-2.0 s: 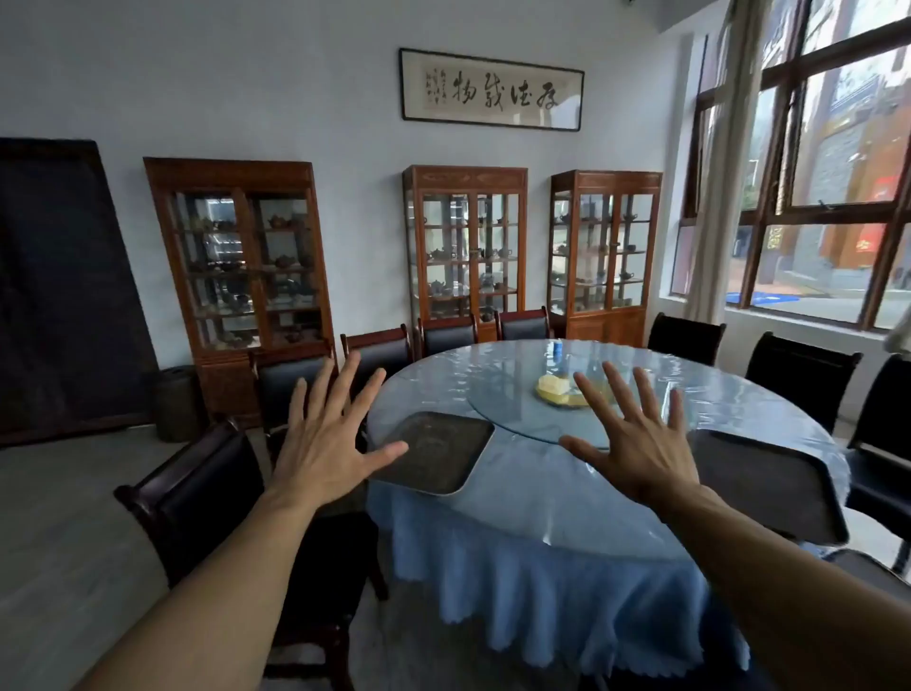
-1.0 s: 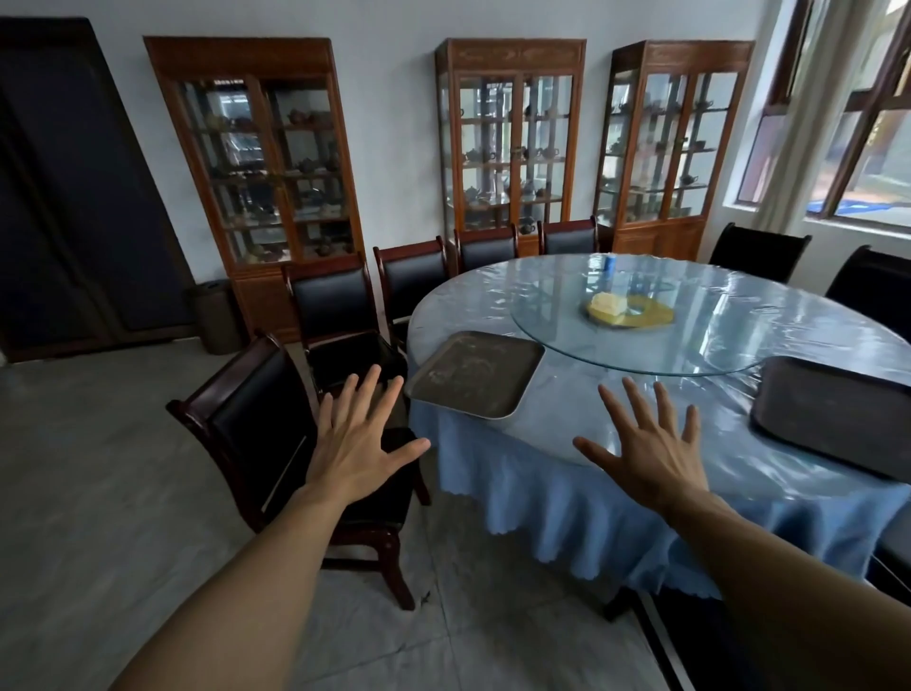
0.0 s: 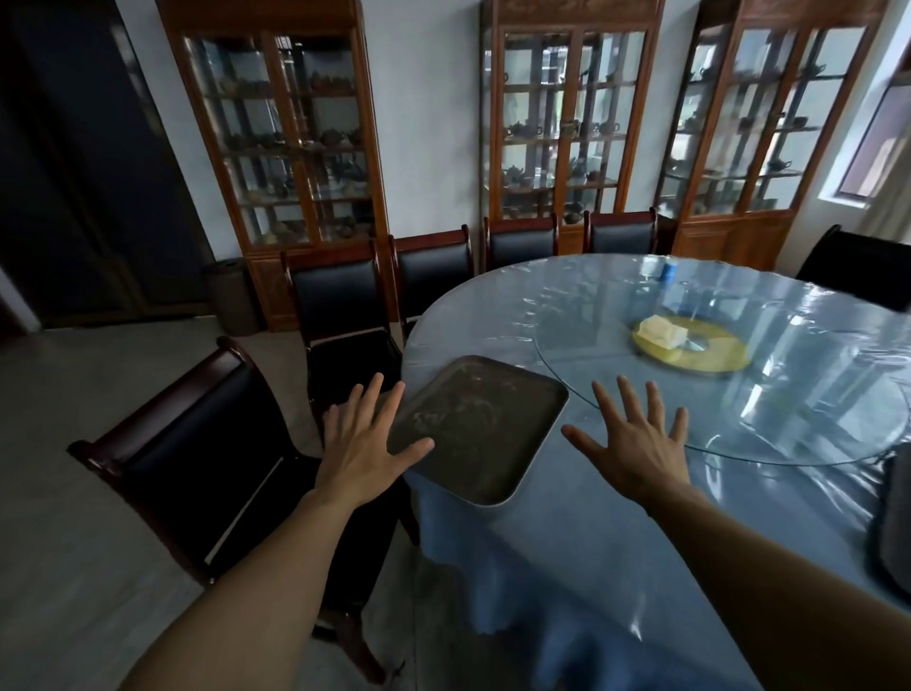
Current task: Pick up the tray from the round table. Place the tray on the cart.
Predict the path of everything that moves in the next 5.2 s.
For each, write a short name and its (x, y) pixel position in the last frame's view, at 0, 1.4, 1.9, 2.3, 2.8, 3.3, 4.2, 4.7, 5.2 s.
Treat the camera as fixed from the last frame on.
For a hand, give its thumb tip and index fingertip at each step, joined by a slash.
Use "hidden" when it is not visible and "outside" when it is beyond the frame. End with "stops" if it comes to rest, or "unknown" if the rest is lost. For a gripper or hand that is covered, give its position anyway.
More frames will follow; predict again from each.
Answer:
dark brown tray with white scuffs: (477, 425) (477, 425) (479, 426) (477, 426) (468, 418) (479, 398) (613, 492) outside hidden
left hand: (428, 440)/(396, 379) (430, 384)/(412, 369) (438, 391)/(416, 385) (444, 370)/(418, 387) (425, 350)/(416, 394) (432, 316)/(426, 371) (564, 359)/(546, 418) (836, 554)/(770, 633) unknown
right hand: (567, 426)/(598, 378) (536, 393)/(560, 401) (542, 401)/(553, 426) (550, 387)/(545, 425) (554, 368)/(546, 408) (584, 353)/(567, 392) (850, 496)/(770, 531) unknown

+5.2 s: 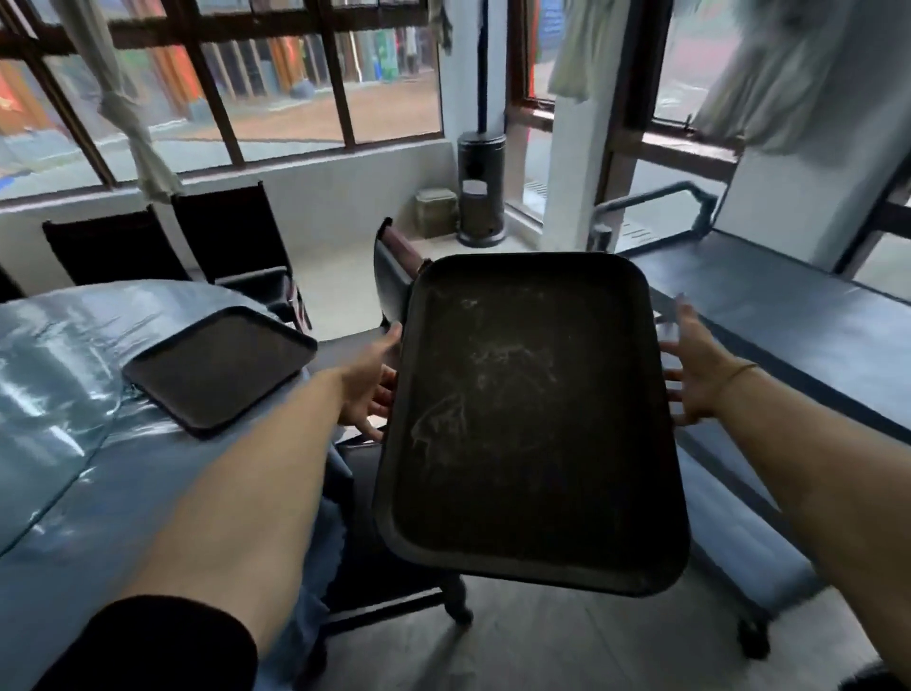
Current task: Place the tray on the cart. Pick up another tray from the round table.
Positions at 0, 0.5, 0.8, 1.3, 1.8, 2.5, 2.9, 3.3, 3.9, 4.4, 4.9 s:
dark brown tray with white scuffs: (530, 406) (610, 338) (641, 318) (707, 277) (756, 248) (709, 231) (684, 249) (679, 257) (674, 265) (675, 271) (671, 263)
left hand: (402, 324)/(419, 393) (522, 254)/(518, 312) (566, 239)/(558, 292) (641, 206)/(629, 254) (687, 189)/(673, 233) (678, 178)/(656, 217) (664, 205)/(642, 232) (657, 220)/(640, 239) (653, 227)/(641, 243) (652, 233)/(640, 250) (652, 220)/(641, 228)
right hand: (677, 288)/(631, 349) (784, 255)/(728, 312) (815, 250)/(764, 303) (872, 216)/(826, 264) outside/(868, 243) (823, 190)/(792, 229) (783, 216)/(754, 247) (770, 238)/(739, 258) (764, 251)/(734, 266) (757, 254)/(739, 280) (737, 240)/(758, 255)

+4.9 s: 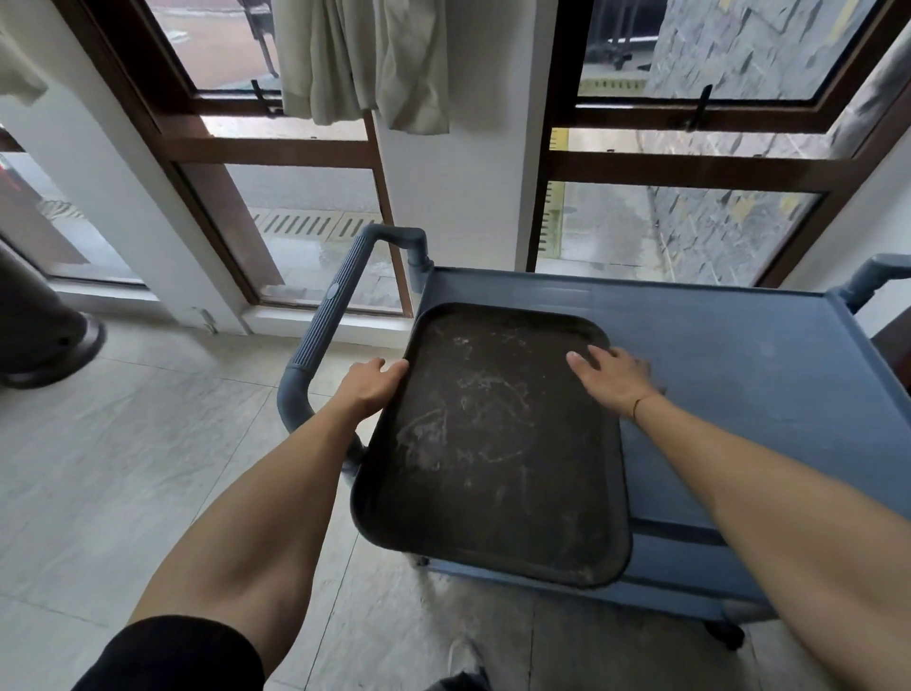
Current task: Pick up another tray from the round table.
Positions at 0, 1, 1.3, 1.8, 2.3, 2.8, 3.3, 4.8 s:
dark brown tray with white scuffs: (497, 432) outside stops
left hand: (402, 360)/(381, 364) outside unknown
right hand: (570, 350)/(589, 344) (306, 536)/(292, 461) outside unknown

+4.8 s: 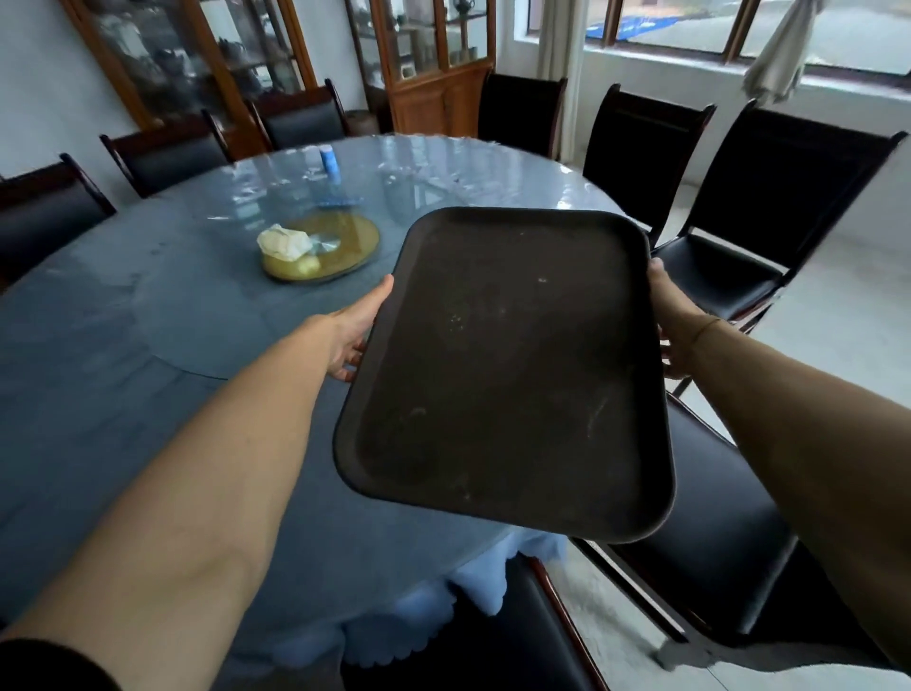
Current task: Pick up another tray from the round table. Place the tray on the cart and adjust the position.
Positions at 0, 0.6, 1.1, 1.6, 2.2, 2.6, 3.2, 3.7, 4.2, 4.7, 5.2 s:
plain dark brown tray: (512, 359) (490, 419) (606, 513) outside hidden hidden hidden hidden hidden hidden hidden
left hand: (393, 273)/(396, 329) (292, 291)/(319, 371) (338, 288)/(368, 399) outside/(862, 643) unknown
right hand: (645, 254)/(612, 306) (740, 268)/(639, 321) outside unknown

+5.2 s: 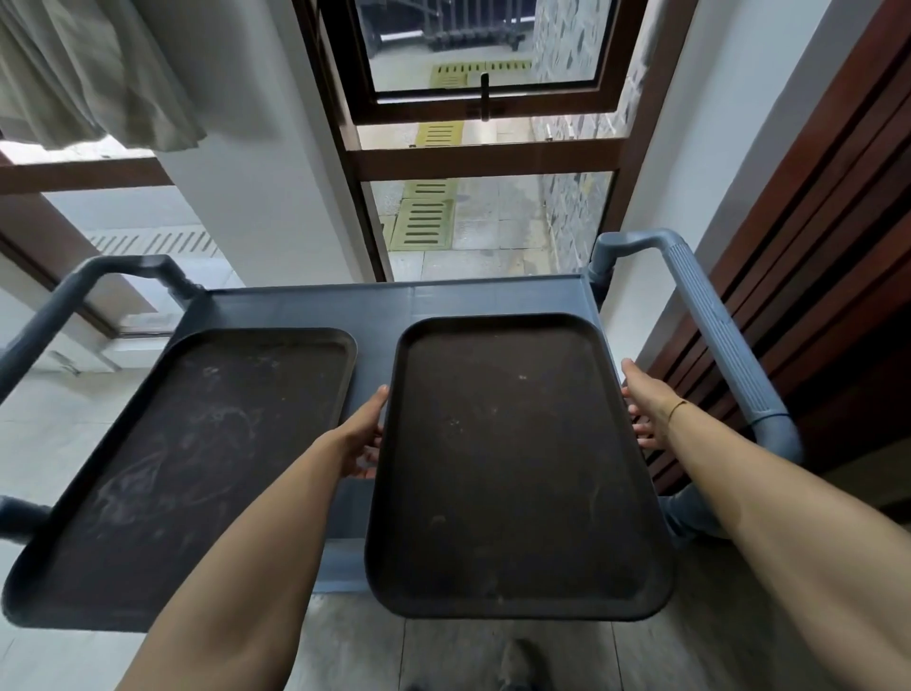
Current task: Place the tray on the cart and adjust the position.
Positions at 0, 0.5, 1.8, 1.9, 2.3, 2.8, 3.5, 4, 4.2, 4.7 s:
dark brown tray with white scuffs: (199, 456) (199, 456) (145, 486) (156, 482) (172, 469) (196, 421) (229, 390) (220, 395) (229, 394) (233, 404)
left hand: (387, 386)/(390, 438) (342, 391)/(344, 428) (96, 645)/(142, 535) (97, 658)/(141, 541) (96, 604)/(151, 531) (127, 540)/(176, 480) (154, 515)/(199, 453) (153, 558)/(184, 476) (159, 558)/(181, 477) (157, 547)/(179, 490)
right hand: (621, 358)/(608, 398) (542, 353)/(556, 368) (113, 658)/(180, 545) (140, 661)/(180, 553) (166, 612)/(177, 539) (188, 550)/(200, 484) (212, 522)/(221, 464) (192, 561)/(224, 478) (217, 558)/(221, 480) (220, 548)/(215, 493)

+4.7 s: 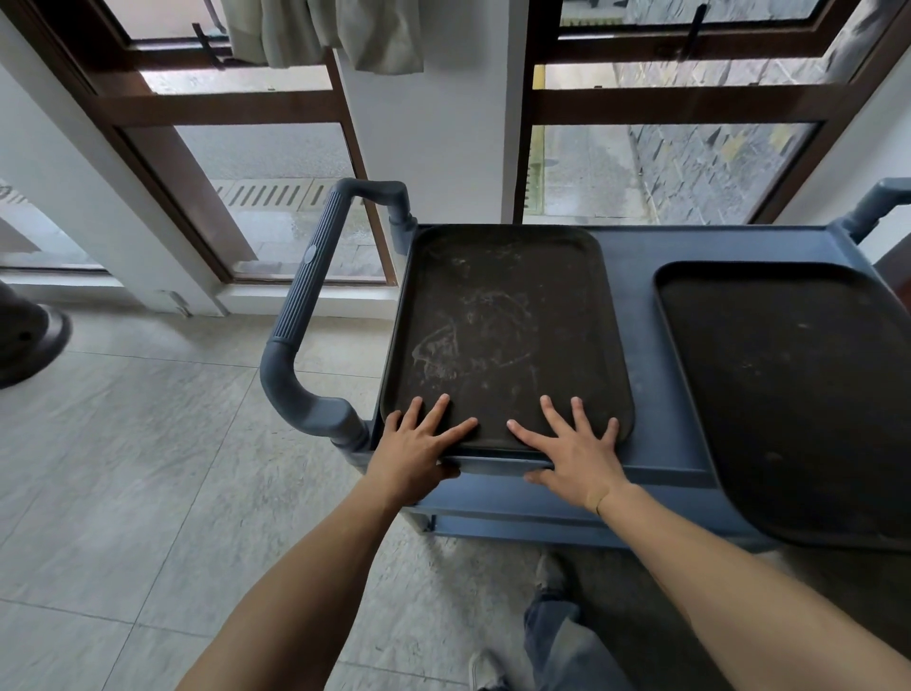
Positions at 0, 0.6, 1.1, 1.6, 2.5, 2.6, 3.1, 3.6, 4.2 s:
plain dark brown tray: (797, 392) (797, 392) (797, 392) (797, 392) (797, 392) (804, 388) (791, 384) (776, 343) (761, 329)
left hand: (457, 463)/(473, 410) (431, 493)/(450, 424) (451, 512)/(442, 434) (562, 488)/(526, 420) (905, 576)/(824, 468) (893, 576)/(822, 470) (797, 538)/(802, 460) (769, 461)/(781, 400) (759, 448)/(761, 395)
right hand: (524, 469)/(511, 416) (518, 505)/(520, 427) (522, 519)/(528, 449) (628, 489)/(630, 424) outside outside outside/(899, 477) (891, 467)/(863, 416) (863, 448)/(833, 398)

